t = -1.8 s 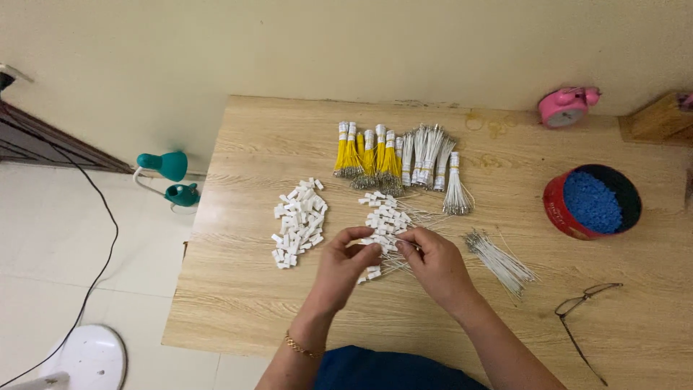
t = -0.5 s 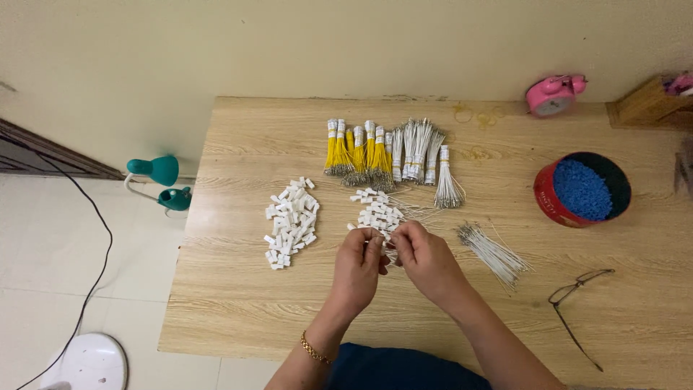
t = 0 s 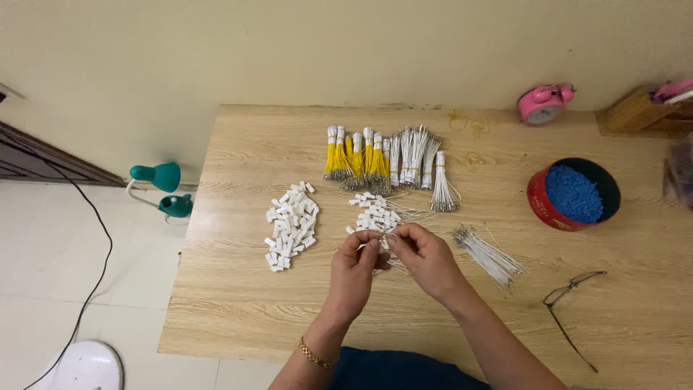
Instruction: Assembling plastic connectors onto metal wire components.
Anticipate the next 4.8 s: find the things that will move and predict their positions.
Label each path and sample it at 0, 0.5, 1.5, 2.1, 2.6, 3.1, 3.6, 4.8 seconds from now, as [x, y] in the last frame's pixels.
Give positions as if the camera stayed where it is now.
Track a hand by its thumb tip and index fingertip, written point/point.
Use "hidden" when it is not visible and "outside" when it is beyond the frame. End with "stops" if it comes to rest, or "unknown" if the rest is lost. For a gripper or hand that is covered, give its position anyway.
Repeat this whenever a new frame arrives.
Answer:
white plastic connector: [382, 242] [366, 234] [364, 246] [371, 245] [357, 255] hidden hidden hidden
white plastic connector: hidden hidden hidden hidden hidden [286, 267] [355, 235] [375, 244]
thin white wire with metal terminal: [393, 237] [396, 241] [392, 244] [389, 246] [384, 253] [393, 236] [386, 233] [387, 246]
left hand: [375, 241]/[382, 238] [354, 232]/[362, 223] [355, 249]/[364, 241] [356, 245]/[368, 239] [329, 251]/[318, 241] [291, 273]/[287, 267] [349, 236]/[356, 229] [361, 245]/[370, 235]
right hand: [392, 242]/[391, 242] [388, 249]/[388, 242] [385, 252]/[387, 247] [384, 250]/[386, 244] [384, 257]/[383, 255] [390, 241]/[390, 235] [390, 243]/[384, 231] [389, 250]/[393, 244]

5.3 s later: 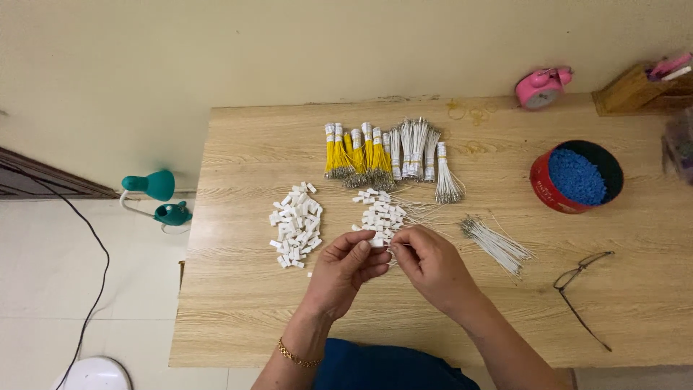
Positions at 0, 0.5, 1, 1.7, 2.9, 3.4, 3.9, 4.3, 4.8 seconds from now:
white plastic connector: [310, 275] [310, 275] [310, 275] hidden hidden [385, 241] [379, 238] stops
small bunch of white metal-tipped wires: hidden hidden [481, 226] [511, 208] [407, 243] [411, 240] [416, 235] stops
left hand: [363, 244]/[372, 234] [368, 247]/[376, 240] [371, 239]/[372, 234] [316, 261]/[314, 249] [316, 282]/[314, 279] [380, 245]/[384, 241] [377, 243]/[381, 236] [374, 245]/[378, 234] [370, 241]/[372, 232]
right hand: [395, 249]/[397, 244] [392, 250]/[395, 244] [476, 224]/[491, 210] [510, 213]/[517, 210] [397, 253]/[395, 254] [398, 250]/[397, 247] [401, 247]/[401, 244] [401, 247]/[402, 245] [402, 245]/[402, 238]

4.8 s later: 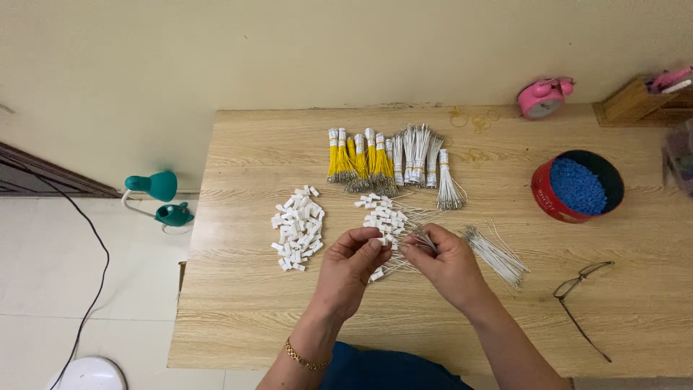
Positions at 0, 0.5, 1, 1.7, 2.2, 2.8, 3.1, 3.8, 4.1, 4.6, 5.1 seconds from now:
white plastic connector: hidden hidden hidden [296, 269] [323, 257] [384, 241] [384, 241] [371, 239] [372, 237] [377, 239] [375, 242]
small bunch of white metal-tipped wires: [424, 239] [414, 247] [400, 245] [401, 242] [412, 238] [409, 241] [412, 237] [415, 235] [409, 246] [405, 250] [402, 242]
left hand: [374, 243]/[376, 234] [381, 247]/[383, 239] [378, 249]/[379, 243] [306, 268]/[291, 265] [329, 260]/[317, 249] [376, 241]/[380, 237] [374, 243]/[380, 240] [373, 242]/[374, 226] [361, 233]/[364, 224] [367, 235]/[365, 231] [363, 237]/[362, 235]
right hand: [406, 248]/[406, 241] [400, 254]/[403, 245] [394, 254]/[399, 248] [400, 246]/[394, 237] [397, 246]/[397, 244] [394, 249]/[391, 245] [395, 245]/[393, 242] [399, 246]/[398, 237] [394, 254]/[396, 243] [392, 253]/[395, 243] [391, 248]/[398, 244]

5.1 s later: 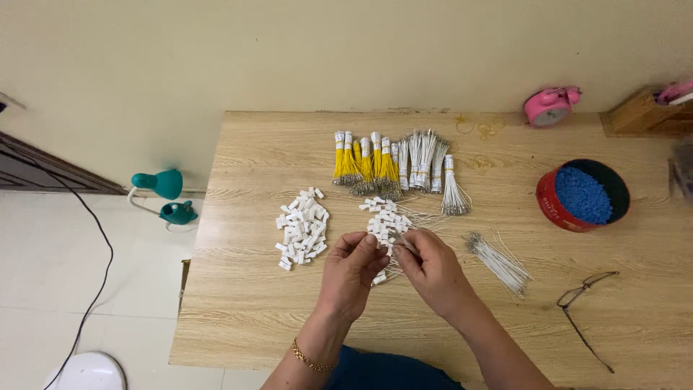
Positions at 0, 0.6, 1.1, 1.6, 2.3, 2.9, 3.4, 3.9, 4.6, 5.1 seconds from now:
white plastic connector: hidden hidden hidden hidden [284, 267] [365, 238] [375, 243] [381, 248] [378, 253] hidden
small bunch of white metal-tipped wires: [407, 245] [401, 254] [399, 258] [390, 253] [409, 241] [402, 249] [401, 253] [401, 252] [391, 256] [396, 252]
left hand: [368, 239]/[367, 237] [370, 241]/[367, 241] [373, 243]/[370, 245] [365, 244]/[362, 245] [289, 268]/[277, 264] [355, 238]/[356, 227] [361, 234]/[366, 239] [368, 238]/[370, 241] [370, 245]/[370, 250] [309, 260]/[296, 252]
right hand: [397, 251]/[403, 247] [391, 259]/[396, 250] [393, 259]/[396, 250] [386, 255]/[388, 251] [400, 246]/[399, 241] [389, 256]/[389, 250] [392, 260]/[398, 251] [394, 258]/[401, 251] [386, 261]/[392, 253] [394, 254]/[392, 248]

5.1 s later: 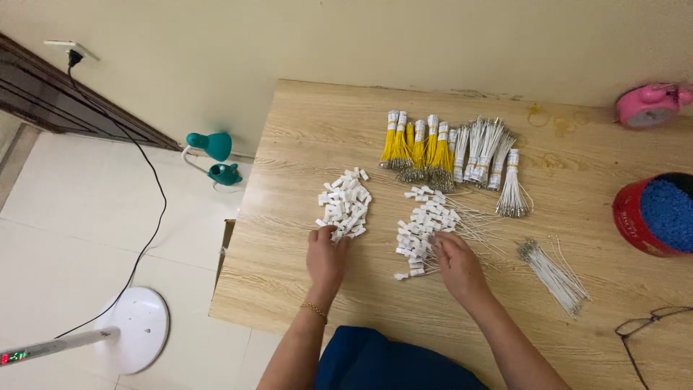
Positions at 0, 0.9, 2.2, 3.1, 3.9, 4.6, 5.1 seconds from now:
white plastic connector: hidden hidden hidden hidden [394, 233] [434, 241] [430, 242]
small bunch of white metal-tipped wires: [439, 244] [462, 242] [467, 241] [438, 249] [458, 239] [458, 246] [462, 243]
left hand: [346, 238]/[333, 228] [428, 237]/[433, 232] [421, 231]/[427, 224] [389, 248]/[380, 237] [392, 236]/[390, 224] [429, 235]/[433, 240] [422, 230]/[431, 231]
right hand: [437, 245]/[434, 238] [447, 247]/[446, 242] [450, 246]/[454, 243] [437, 255]/[436, 248] [443, 244]/[441, 244] [441, 249]/[443, 248] [445, 245]/[445, 241]

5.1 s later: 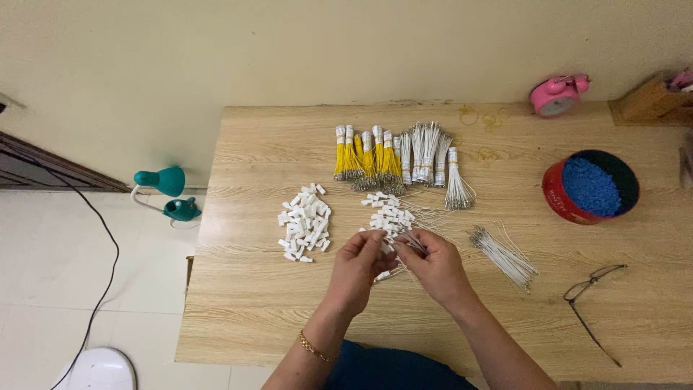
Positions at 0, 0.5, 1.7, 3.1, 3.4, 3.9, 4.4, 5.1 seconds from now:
white plastic connector: [306, 259] [306, 259] [306, 259] [384, 241] [385, 238] [381, 237] [384, 241] [378, 251]
small bunch of white metal-tipped wires: [414, 243] [411, 243] [397, 243] [417, 239] [415, 246] [412, 246] [409, 248] [396, 249]
left hand: [376, 236]/[385, 236] [366, 236]/[372, 228] [370, 244]/[374, 240] [376, 244]/[376, 241] [374, 238]/[375, 234] [374, 243]/[377, 231] [376, 248]/[380, 234] [380, 258]/[385, 248]

